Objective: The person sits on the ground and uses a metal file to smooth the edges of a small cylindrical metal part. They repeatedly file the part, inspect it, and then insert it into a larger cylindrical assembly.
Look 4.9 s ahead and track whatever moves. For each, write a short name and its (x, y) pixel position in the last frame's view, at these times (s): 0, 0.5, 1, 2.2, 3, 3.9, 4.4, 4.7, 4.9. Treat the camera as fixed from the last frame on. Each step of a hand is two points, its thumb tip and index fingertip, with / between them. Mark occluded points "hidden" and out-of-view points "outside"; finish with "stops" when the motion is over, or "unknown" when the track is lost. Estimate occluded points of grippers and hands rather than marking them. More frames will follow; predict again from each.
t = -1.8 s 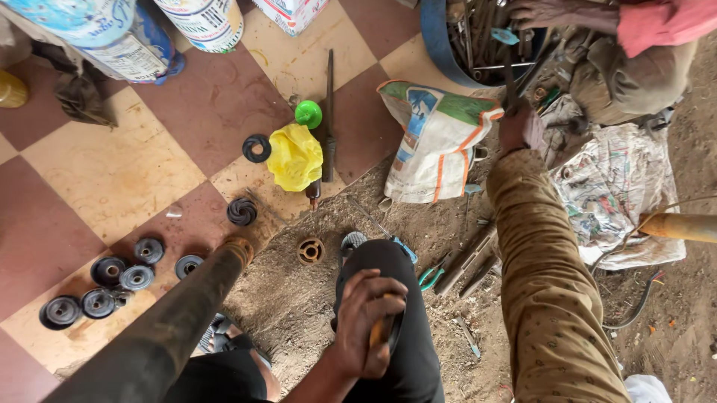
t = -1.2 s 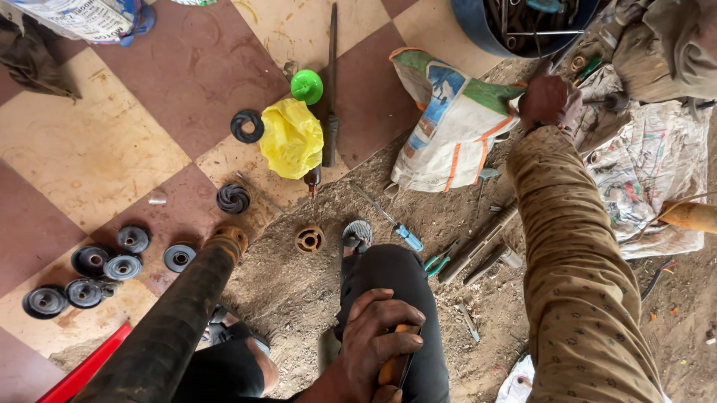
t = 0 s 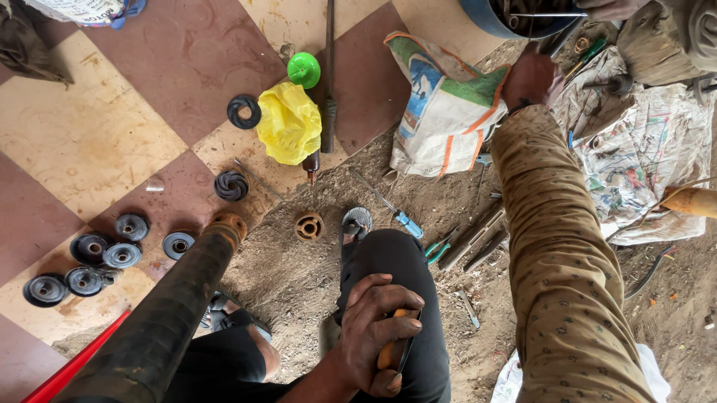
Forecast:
round black and rusty metal pump part: (397, 341) (395, 345) (395, 341) (397, 337) (414, 342) (409, 395) (406, 386) stops
blue hacksaw blade: hidden hidden hidden hidden (576, 61) (477, 335) (464, 322) (454, 316) (444, 319)
dark flat metal file: (530, 36) (532, 24) (523, 50) (529, 68) hidden hidden hidden hidden hidden
left hand: (393, 371)/(415, 321) (387, 374)/(414, 321) (396, 371)/(416, 321) (397, 366)/(411, 314) (412, 365)/(425, 313) outside/(423, 353) outside/(419, 344) outside/(418, 340) outside/(417, 341)
right hand: (518, 53)/(539, 32) (523, 37)/(537, 26) (516, 79)/(528, 61) (534, 88)/(531, 78) (598, 32)/(589, 30) (433, 349)/(436, 336) (422, 344)/(427, 338) (415, 348)/(424, 344) (413, 361)/(411, 345)

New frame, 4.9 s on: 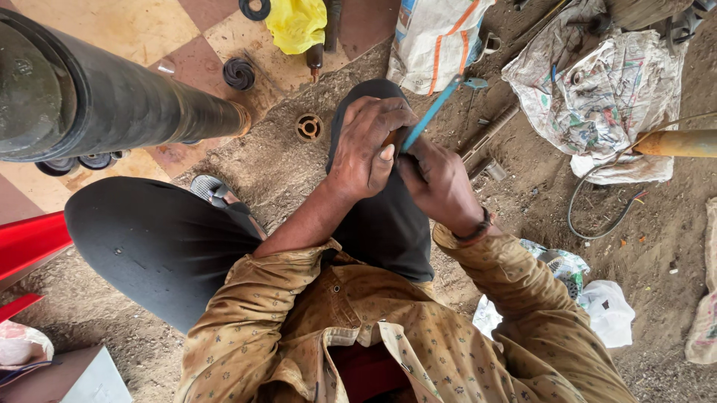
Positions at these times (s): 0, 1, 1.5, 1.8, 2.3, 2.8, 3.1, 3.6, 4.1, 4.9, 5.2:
round black and rusty metal pump part: (394, 139) (389, 127) (388, 122) (386, 121) (386, 120) (397, 108) (399, 102) (398, 93) (391, 94) stops
blue hacksaw blade: (431, 113) (435, 101) (430, 111) (431, 109) (436, 107) (442, 101) (458, 91) (444, 60) (423, 93) (445, 72) (446, 86)
left hand: (394, 147)/(407, 115) (382, 133)/(394, 102) (379, 121)/(396, 95) (377, 120)/(393, 95) (376, 123)/(388, 96) (388, 94)/(399, 80) (393, 73)/(402, 76) (401, 65)/(402, 78) (390, 71)/(399, 80) (397, 76)/(402, 81) (391, 75)/(398, 84)
right hand: (404, 161)/(402, 142) (397, 154)/(400, 143) (400, 147)/(402, 138) (396, 147)/(398, 134) (395, 155)/(395, 147) (402, 139)/(408, 128) (410, 124)/(417, 119) (403, 115)/(415, 114) (394, 137)/(395, 129) (404, 120)/(402, 113) (403, 132)/(407, 131)

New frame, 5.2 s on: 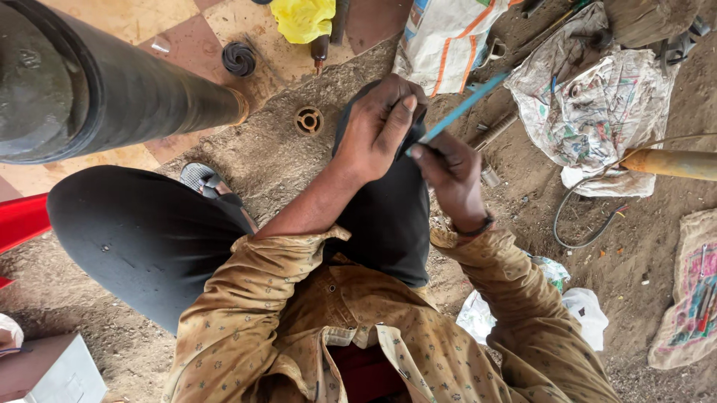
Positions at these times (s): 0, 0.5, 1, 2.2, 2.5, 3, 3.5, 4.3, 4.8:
blue hacksaw blade: (460, 110) (453, 110) (449, 118) (460, 113) (455, 108) (479, 86) (447, 118) (505, 125) (479, 166)
right hand: (414, 152)/(417, 151) (410, 149)/(410, 140) (407, 156)/(406, 148) (418, 146)/(425, 137) (417, 142)/(426, 140) (426, 134)/(433, 129) (413, 155)/(418, 151) (455, 136)/(453, 125) (442, 142)/(438, 132)

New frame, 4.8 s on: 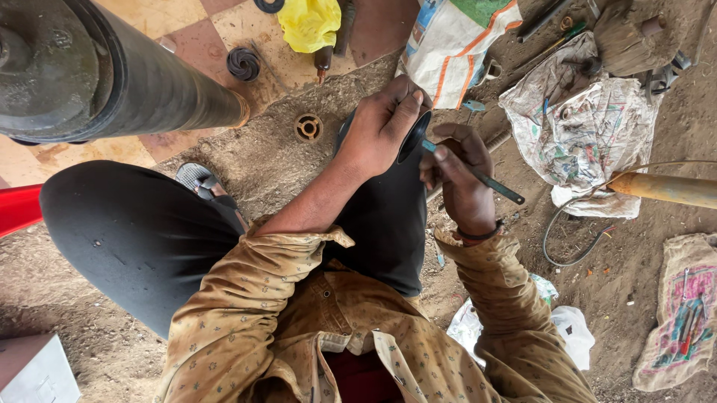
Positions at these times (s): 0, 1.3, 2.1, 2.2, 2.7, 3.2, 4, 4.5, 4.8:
blue hacksaw blade: (475, 174) (486, 119) (480, 97) (503, 86) (497, 117) (482, 95) (485, 120) (475, 107) (489, 99)
left hand: (417, 94)/(422, 106) (426, 96)/(424, 111) (427, 100)/(424, 110) (431, 105)/(423, 115) (427, 103)/(421, 114) (425, 101)/(421, 113) (418, 107)/(416, 117) (418, 103)/(421, 116) (425, 96)/(423, 107)
right hand: (441, 148)/(437, 139) (447, 133)/(448, 130) (431, 138)/(435, 133) (441, 129)/(446, 125) (443, 147)/(440, 151) (434, 140)/(440, 148) (438, 149)/(436, 157) (426, 144)/(430, 150) (440, 129)/(441, 121)

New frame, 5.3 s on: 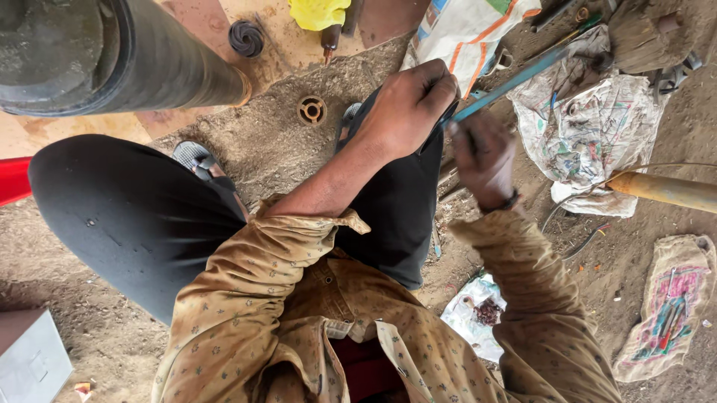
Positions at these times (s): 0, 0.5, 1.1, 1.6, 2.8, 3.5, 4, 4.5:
round black and rusty metal pump part: (443, 110) (441, 115) (438, 119) (430, 119) (432, 129) (416, 114) (403, 116) (409, 112)
blue hacksaw blade: (506, 86) (517, 75) (496, 86) (476, 222) (487, 181) (483, 140) (499, 129) (481, 143)
left hand: (451, 81)/(439, 96) (446, 82)/(444, 98) (446, 85)/(441, 97) (450, 79)/(448, 93) (430, 168)/(447, 94) (420, 143)/(420, 81) (413, 133)/(418, 83) (426, 147)/(422, 87)
right hand: (457, 121)/(460, 127) (459, 118)/(459, 119) (441, 132)/(443, 138) (436, 155)/(436, 154) (490, 187)/(495, 169) (488, 142)/(480, 131) (495, 137)/(472, 132) (448, 147)/(446, 149)

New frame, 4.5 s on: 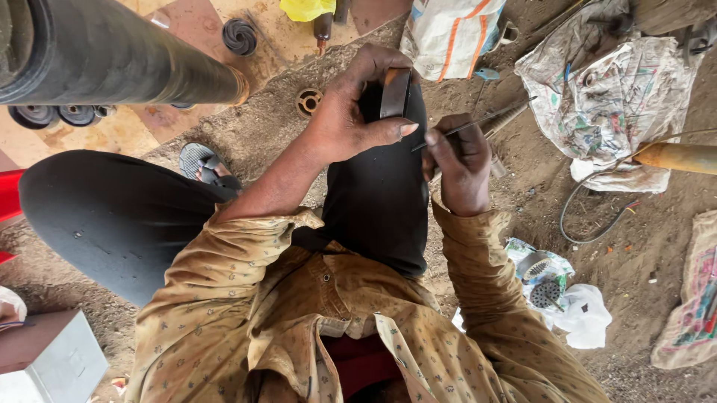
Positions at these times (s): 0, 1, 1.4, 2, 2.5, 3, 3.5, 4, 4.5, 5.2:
round black and rusty metal pump part: (391, 95) (418, 83) (416, 87) (406, 96) (404, 99) (402, 96) (403, 95) (413, 83) (416, 110) (411, 87)
blue hacksaw blade: (473, 123) (503, 45) (485, 50) (449, 89) (471, 71) (466, 86) (467, 86) (492, 63) (515, 64) (489, 84)
left hand: (412, 132)/(402, 67) (415, 58)/(424, 60) (412, 67)/(422, 70) (399, 67)/(415, 64) (398, 82)/(414, 74) (394, 74)/(415, 75) (395, 74)/(413, 71) (408, 56)/(418, 58) (422, 65)/(420, 86) (429, 71)/(424, 85)
right hand: (437, 130)/(436, 132) (441, 81)/(448, 80) (430, 93)/(430, 87) (407, 128)/(409, 126) (419, 108)/(419, 97) (414, 113)/(417, 106) (410, 120)/(416, 119) (449, 84)/(452, 77) (450, 89)/(458, 91) (427, 112)/(432, 108)

